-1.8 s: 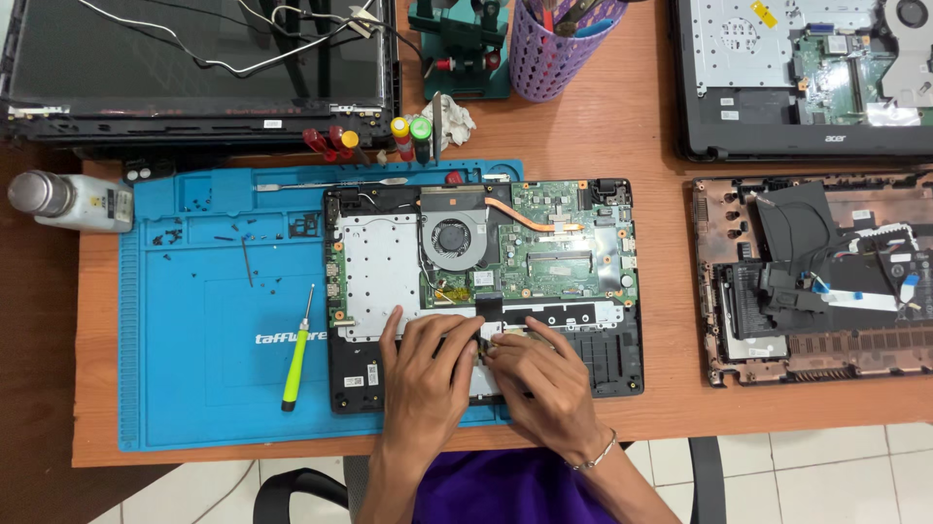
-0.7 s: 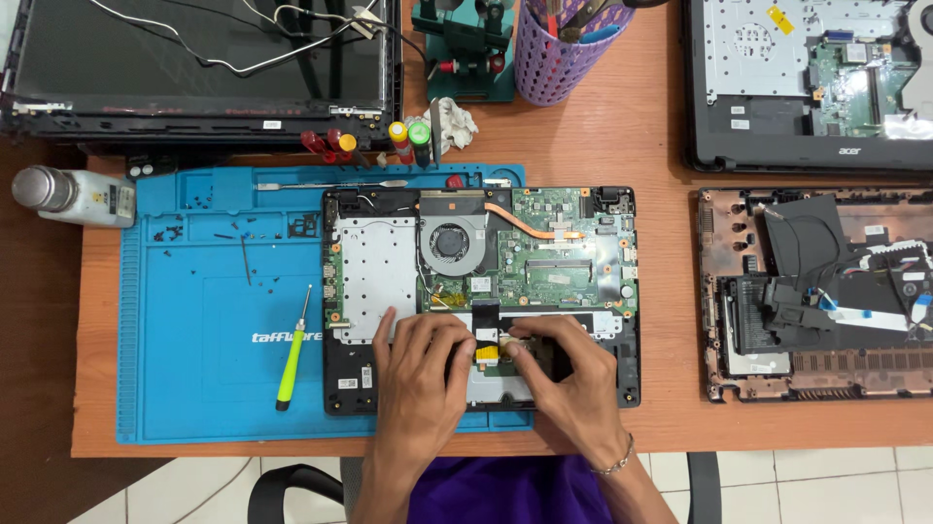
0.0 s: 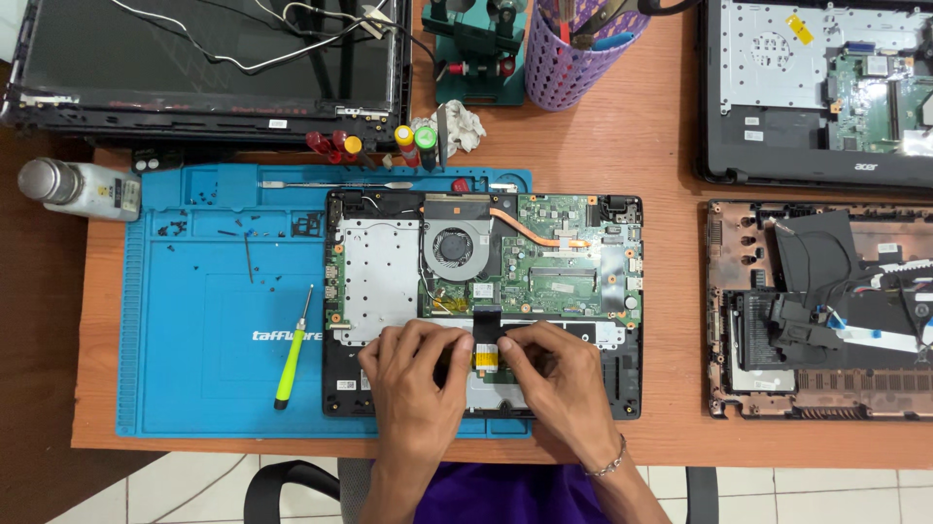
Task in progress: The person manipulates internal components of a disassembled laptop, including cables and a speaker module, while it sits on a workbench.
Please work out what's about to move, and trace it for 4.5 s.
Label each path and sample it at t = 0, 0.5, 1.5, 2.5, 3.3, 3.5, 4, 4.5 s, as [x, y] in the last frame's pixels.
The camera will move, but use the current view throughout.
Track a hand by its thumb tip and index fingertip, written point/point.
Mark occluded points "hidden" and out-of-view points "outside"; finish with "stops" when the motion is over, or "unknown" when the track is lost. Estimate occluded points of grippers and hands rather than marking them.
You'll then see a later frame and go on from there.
left hand: [469, 341]/[462, 339] [471, 333]/[463, 336] [476, 323]/[467, 332] [476, 323]/[465, 331] [486, 354]/[485, 315] [477, 350]/[477, 312] [484, 352]/[484, 313] [493, 358]/[495, 318]
right hand: [504, 343]/[506, 343] [512, 338]/[515, 325] [503, 344]/[496, 318] [505, 343]/[499, 314] [502, 343]/[498, 314] [504, 341]/[499, 314] [509, 342]/[507, 320] [512, 342]/[510, 325]

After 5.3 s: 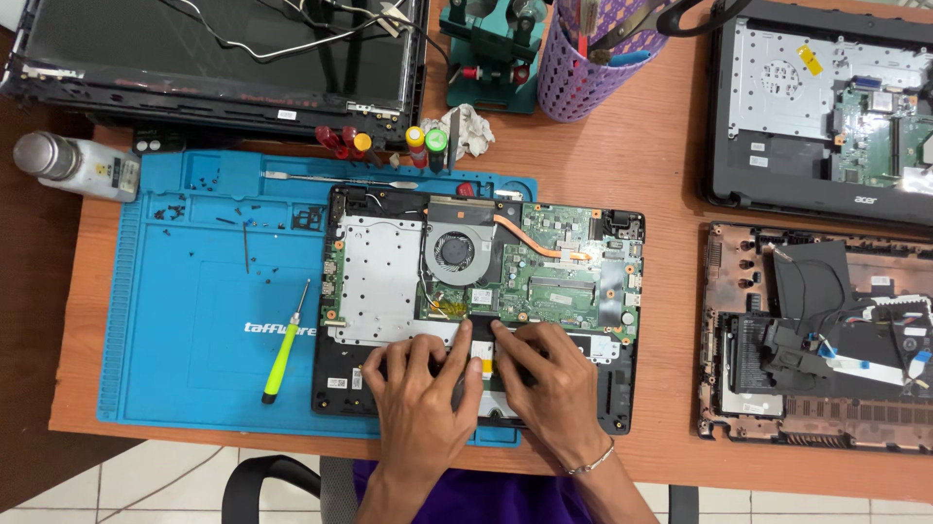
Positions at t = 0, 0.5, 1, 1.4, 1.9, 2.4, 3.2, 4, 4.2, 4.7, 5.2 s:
left hand: [475, 365]/[468, 324] [464, 362]/[458, 329] [474, 360]/[469, 325] [491, 367]/[491, 333] [469, 366]/[466, 324] [466, 369]/[463, 328] [469, 366]/[466, 328] [431, 338]/[420, 300] [425, 319]/[428, 290] [432, 321]/[431, 313] [420, 317]/[425, 302]
right hand: [502, 350]/[496, 321] [504, 350]/[501, 325] [509, 349]/[506, 332] [513, 349]/[510, 330] [503, 357]/[494, 327] [504, 356]/[498, 323] [503, 359]/[492, 323] [503, 353]/[493, 330] [487, 344]/[484, 323] [483, 324]/[485, 308] [481, 341]/[462, 303]

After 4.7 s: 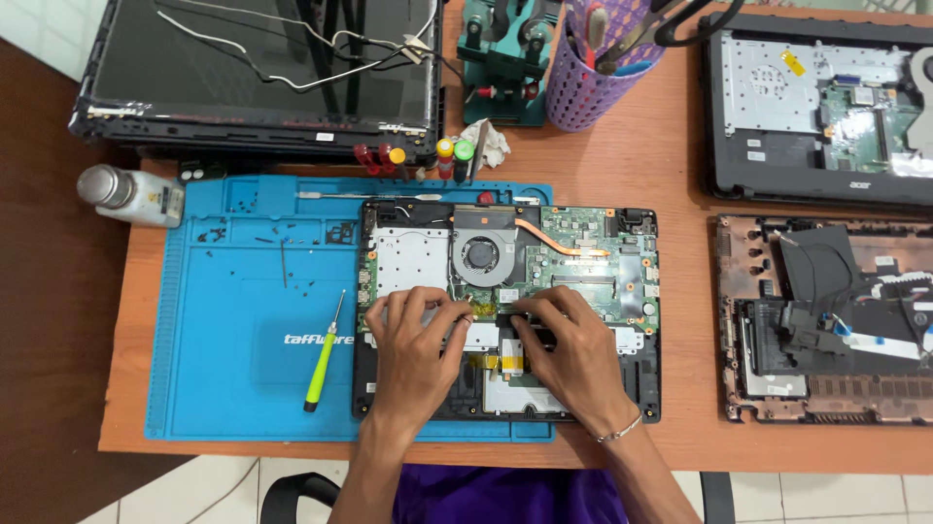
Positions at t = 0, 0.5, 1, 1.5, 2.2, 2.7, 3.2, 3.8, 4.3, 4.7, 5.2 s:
thin white and black antenna wires: [453, 285] [458, 297] [468, 305] [464, 309] [449, 280] [451, 282] [450, 284] [481, 294] [493, 288] stops
left hand: [468, 322]/[467, 314] [457, 318]/[462, 304] [476, 300]/[475, 292] [470, 308]/[480, 295] [439, 284]/[446, 272] [441, 277]/[447, 269] [445, 278]/[450, 270] [469, 298]/[474, 287] [481, 301]/[484, 293] [472, 295]/[488, 288] [470, 294]/[490, 287]
right hand: [518, 322]/[519, 306] [516, 340]/[497, 303] [528, 340]/[503, 315] [529, 315]/[521, 298] [514, 323]/[508, 295] [478, 328]/[491, 316] [473, 329]/[476, 319] [499, 307]/[503, 299] [522, 296]/[520, 281] [520, 305]/[521, 286] [521, 305]/[521, 288]

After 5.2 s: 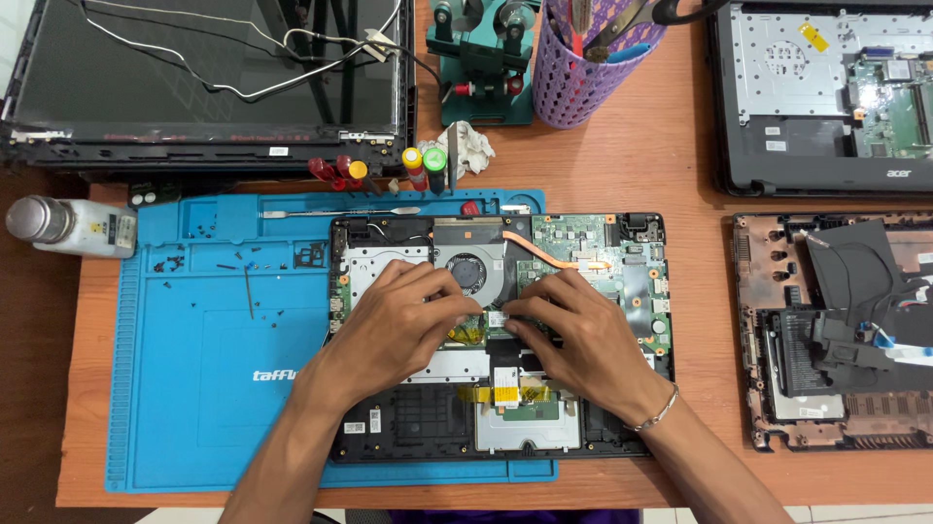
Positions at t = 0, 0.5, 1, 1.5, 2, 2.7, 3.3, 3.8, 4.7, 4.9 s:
thin white and black antenna wires: [485, 310] [485, 309] [490, 310] [432, 282] [434, 303] [433, 304] [442, 309] [436, 303] stops
left hand: [453, 322]/[475, 314] [455, 324]/[474, 314] [460, 338]/[475, 317] [469, 339]/[476, 324] [393, 278]/[407, 266] [410, 307]/[422, 296] [434, 309]/[431, 301] [422, 297]/[423, 288] [411, 292]/[413, 285] [409, 296]/[415, 288]
right hand: [511, 331]/[510, 312] [510, 331]/[509, 312] [513, 331]/[512, 311] [514, 330]/[509, 309] [505, 339]/[498, 319] [467, 349]/[466, 332] [476, 346]/[462, 324] stops

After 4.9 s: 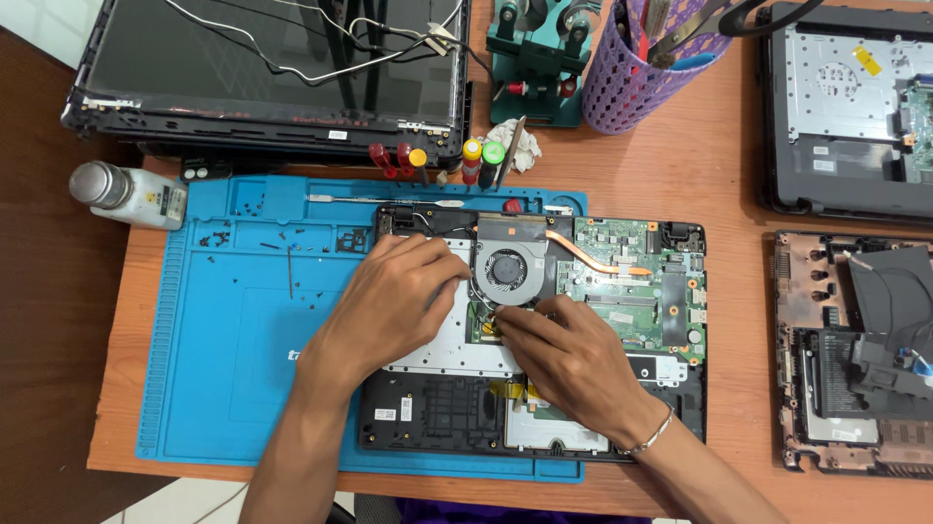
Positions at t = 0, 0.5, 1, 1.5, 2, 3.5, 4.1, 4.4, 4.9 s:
thin white and black antenna wires: [475, 294] [484, 302] [486, 304] [492, 304] [481, 297] [489, 301] [489, 302] [510, 310] [517, 308]
left hand: [454, 286]/[460, 278] [452, 313]/[475, 305] [455, 315]/[474, 305] [461, 318]/[482, 305] [463, 300]/[471, 291] [459, 309]/[478, 299] [459, 313]/[478, 301] [476, 334]/[497, 320] [500, 330]/[500, 321]
right hand: [514, 347]/[502, 322] [516, 353]/[500, 329] [521, 361]/[503, 329] [516, 351]/[510, 334] [514, 351]/[510, 333] [534, 326]/[533, 315] [529, 334]/[528, 319] [529, 333]/[528, 320] [538, 334]/[541, 320]

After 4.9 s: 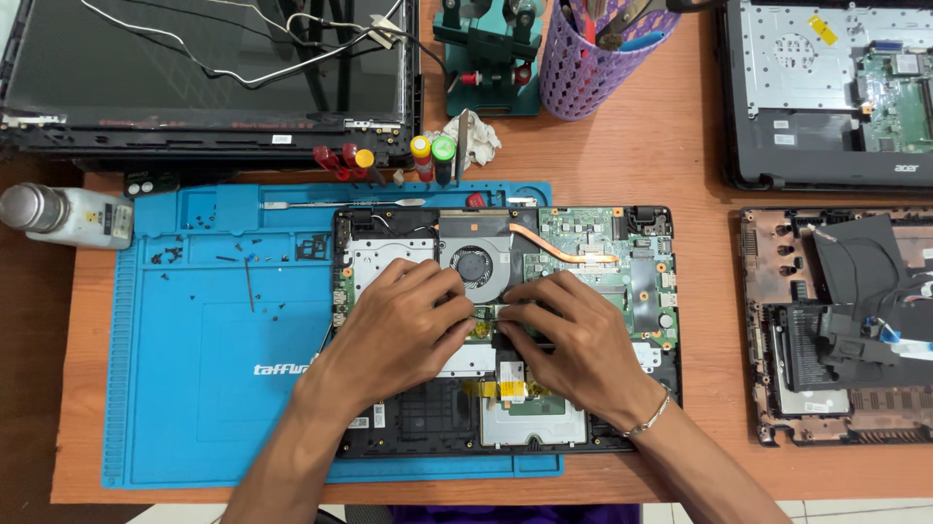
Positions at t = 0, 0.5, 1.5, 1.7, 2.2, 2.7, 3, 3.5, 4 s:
thin white and black antenna wires: [483, 304] [464, 303] [450, 301] [451, 301] [449, 301] [442, 292] [443, 296] [443, 294] [473, 305]
left hand: [467, 328]/[465, 320] [450, 337]/[456, 299] [440, 308]/[438, 299] [442, 308]/[438, 299] [441, 313]/[437, 302] [417, 303]/[421, 288] [421, 307]/[433, 296] [412, 309]/[429, 290] [453, 319]/[454, 307]
right hand: [505, 329]/[507, 316] [507, 329]/[507, 315] [478, 346]/[480, 327] [474, 349]/[477, 330] [493, 325]/[492, 307] [494, 324]/[492, 308] [490, 327]/[492, 313] [490, 328]/[489, 312] [496, 323]/[493, 307]

